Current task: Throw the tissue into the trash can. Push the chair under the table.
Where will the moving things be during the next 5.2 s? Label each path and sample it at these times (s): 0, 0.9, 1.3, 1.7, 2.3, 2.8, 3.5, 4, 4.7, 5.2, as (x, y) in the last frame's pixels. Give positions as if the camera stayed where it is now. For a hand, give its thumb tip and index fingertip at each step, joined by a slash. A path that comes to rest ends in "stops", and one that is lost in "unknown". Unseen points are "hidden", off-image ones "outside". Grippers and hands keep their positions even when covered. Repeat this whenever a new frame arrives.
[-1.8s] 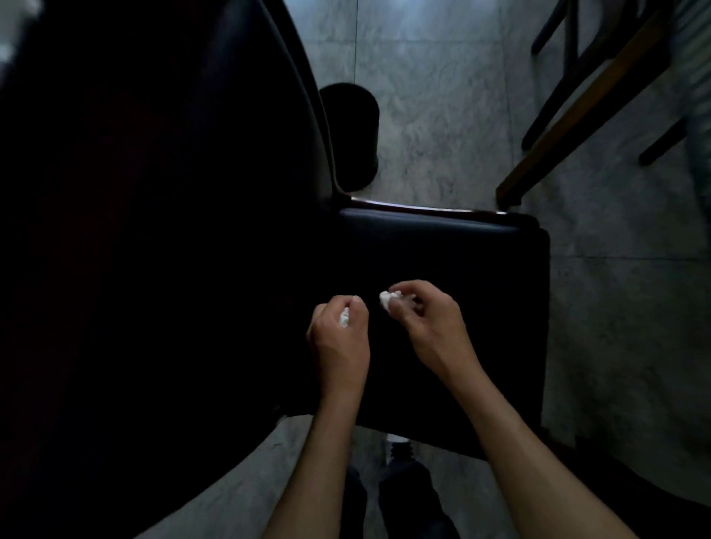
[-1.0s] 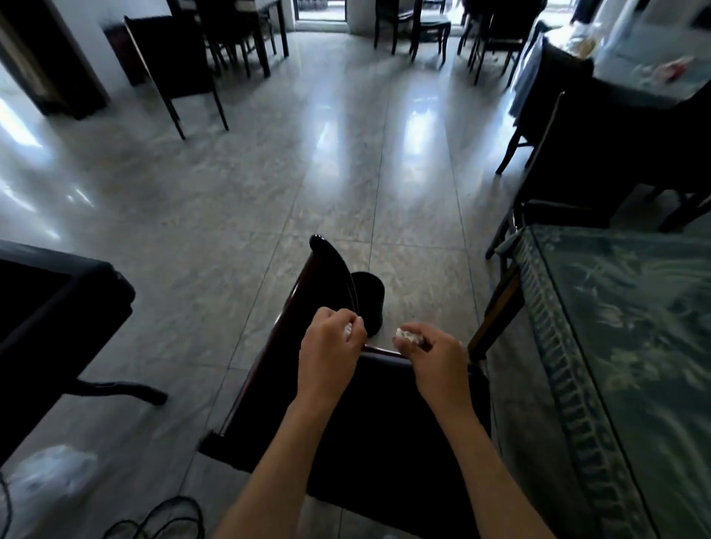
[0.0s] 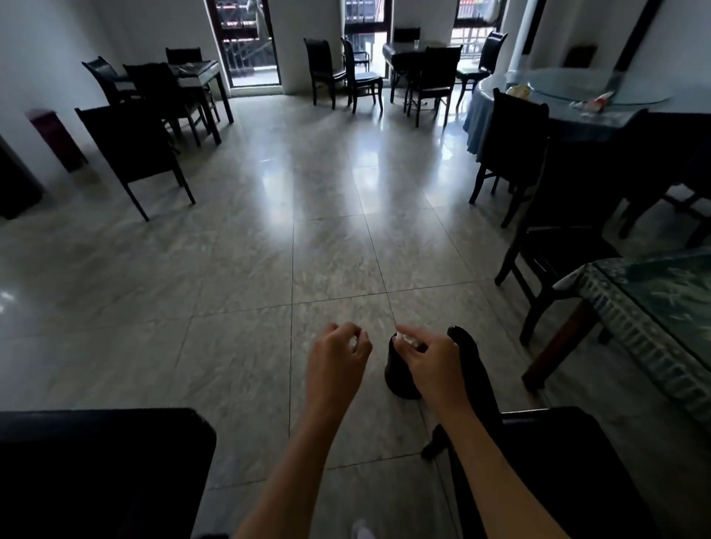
crumpled white tissue: (353, 343) (403, 211) (426, 219) (433, 250) (416, 320) (409, 342) hidden hidden hidden hidden
crumpled white tissue: (407, 340) (433, 216) (448, 221) (450, 259) (428, 335) (419, 359) hidden hidden hidden hidden
left hand: (361, 332)/(362, 336) (412, 210)/(410, 210) (432, 221)/(433, 220) (438, 253)/(440, 252) (423, 323)/(421, 324) (416, 345)/(414, 345) (416, 344)/(413, 346) (422, 324)/(421, 321) (462, 224)/(469, 220) (487, 161)/(493, 156)
right hand: (397, 339)/(399, 324) (428, 212)/(433, 209) (443, 218)/(451, 216) (446, 256)/(452, 255) (425, 330)/(429, 331) (418, 354)/(419, 356) (420, 357)/(417, 353) (426, 333)/(431, 338) (466, 231)/(487, 231) (500, 165)/(520, 168)

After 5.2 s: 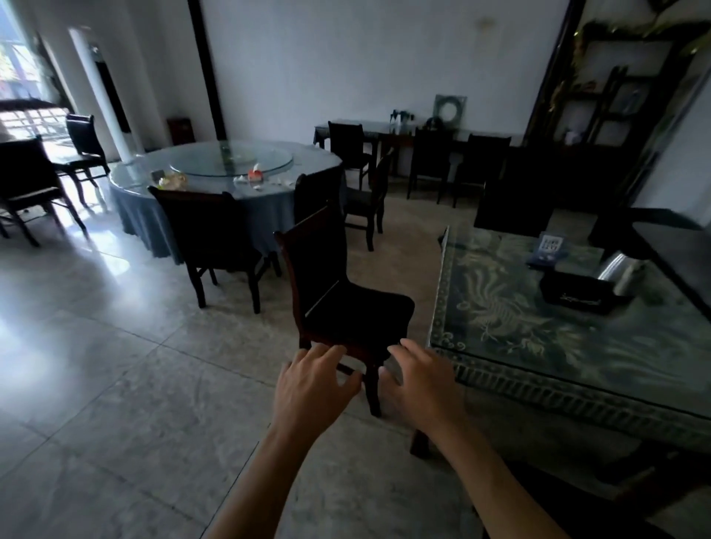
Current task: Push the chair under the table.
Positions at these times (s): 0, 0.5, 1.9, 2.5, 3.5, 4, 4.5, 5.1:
left hand: (361, 371)/(346, 347) (302, 327)/(295, 313) (226, 205)/(222, 208) (248, 183)/(244, 187) (338, 193)/(348, 191) (339, 205)/(352, 210) (322, 211)/(318, 214) (330, 216)/(330, 226)
right hand: (381, 365)/(391, 343) (320, 323)/(335, 308) (236, 207)/(244, 210) (256, 187)/(266, 184) (338, 200)/(352, 203) (333, 210)/(343, 217) (300, 221)/(296, 216) (307, 228)/(310, 236)

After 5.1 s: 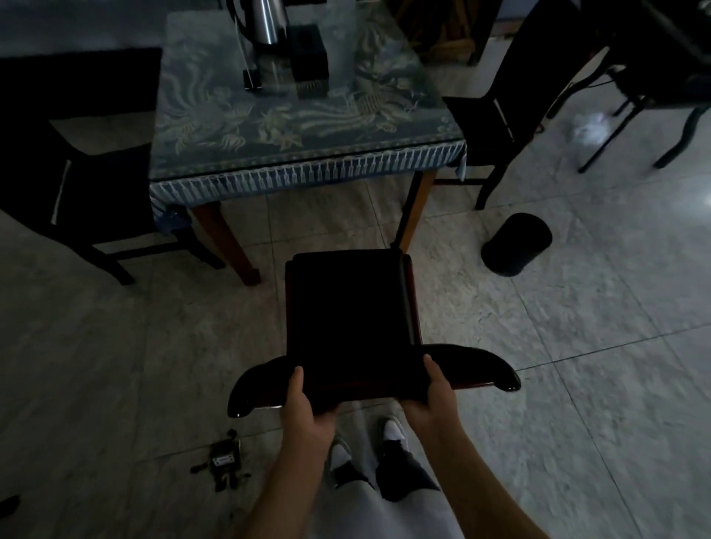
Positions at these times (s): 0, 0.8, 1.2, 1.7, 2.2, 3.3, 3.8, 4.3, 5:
dark wooden chair with black seat: (358, 339) (368, 339) (374, 338) (368, 322) (359, 276) (349, 230) (345, 225) (349, 217) (347, 219)
left hand: (304, 365)/(312, 365) (337, 382)/(328, 379) (345, 379)/(340, 373) (334, 352)/(329, 350) (326, 289)/(320, 288) (313, 224)/(304, 233) (309, 216)/(305, 226) (323, 224)/(327, 232) (340, 167)/(308, 128)
right hand: (416, 357)/(407, 358) (440, 361)/(440, 356) (448, 353)/(438, 347) (434, 331)/(428, 326) (415, 273)/(413, 271) (391, 213)/(399, 216) (389, 205)/(390, 211) (408, 217)/(405, 221) (370, 166)/(377, 118)

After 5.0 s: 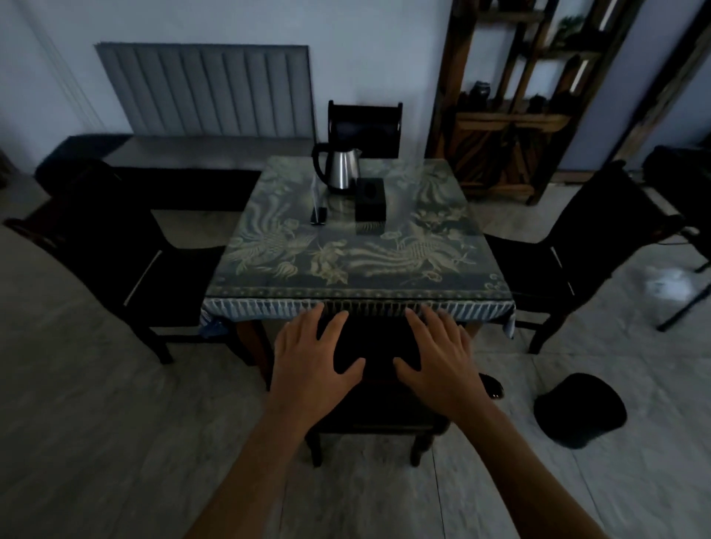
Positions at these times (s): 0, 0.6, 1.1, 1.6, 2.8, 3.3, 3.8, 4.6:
left hand: (362, 358)/(339, 311) (206, 347)/(179, 313) (36, 339)/outside outside outside outside outside (57, 141)/(79, 132)
right hand: (395, 357)/(411, 308) (232, 338)/(244, 292) (65, 316)/(66, 274) (15, 255)/(20, 228) outside outside outside/(3, 124) (64, 158)/(81, 157)

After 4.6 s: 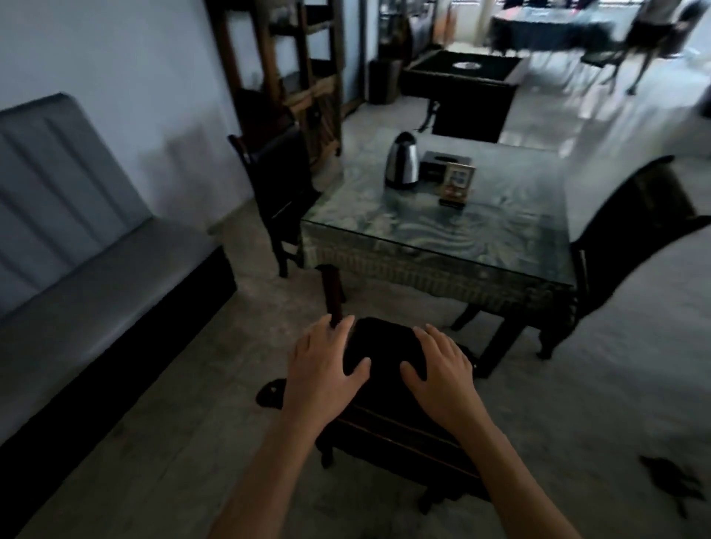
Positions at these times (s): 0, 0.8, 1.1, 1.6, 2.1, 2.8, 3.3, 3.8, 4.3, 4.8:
dark wooden chair with black seat: (383, 400) (383, 400) (383, 400) (386, 401) (388, 401) (394, 377) (403, 336) (414, 314) (415, 304) (412, 303)
left hand: (367, 357)/(349, 315) (356, 362)/(357, 356) (328, 415)/(342, 432) (335, 394)/(348, 400) (340, 411)/(340, 412) (348, 377)/(345, 376) (365, 325)/(361, 329) (385, 295)/(382, 298) (387, 281)/(381, 285) (385, 277)/(378, 283)
right hand: (402, 360)/(417, 325) (430, 401)/(427, 391) (415, 464)/(411, 484) (424, 432)/(410, 429) (417, 441)/(413, 435) (420, 403)/(419, 405) (429, 347)/(433, 352) (445, 312)/(450, 320) (443, 298)/(450, 308) (442, 295)/(449, 305)

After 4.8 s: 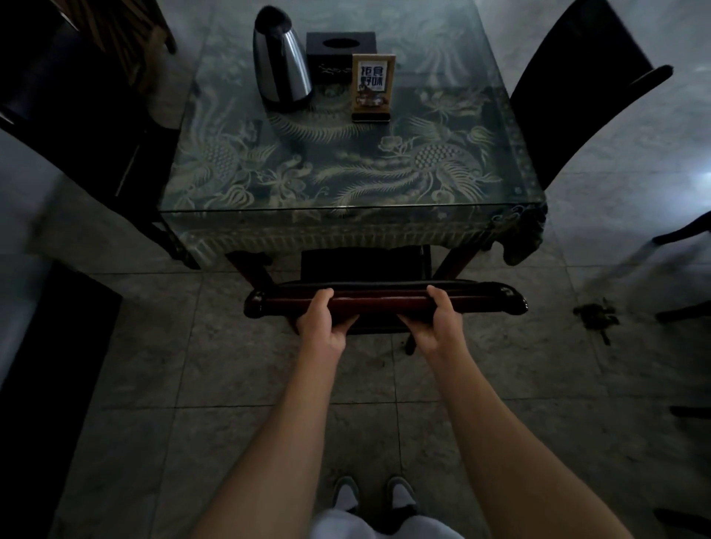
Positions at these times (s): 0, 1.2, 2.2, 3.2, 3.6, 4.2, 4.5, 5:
left hand: (337, 290)/(327, 294) (335, 288)/(330, 291) (359, 270)/(329, 224) outside outside outside outside outside
right hand: (421, 289)/(429, 291) (423, 288)/(426, 290) (397, 272)/(416, 221) (2, 210)/(13, 153) outside outside outside outside

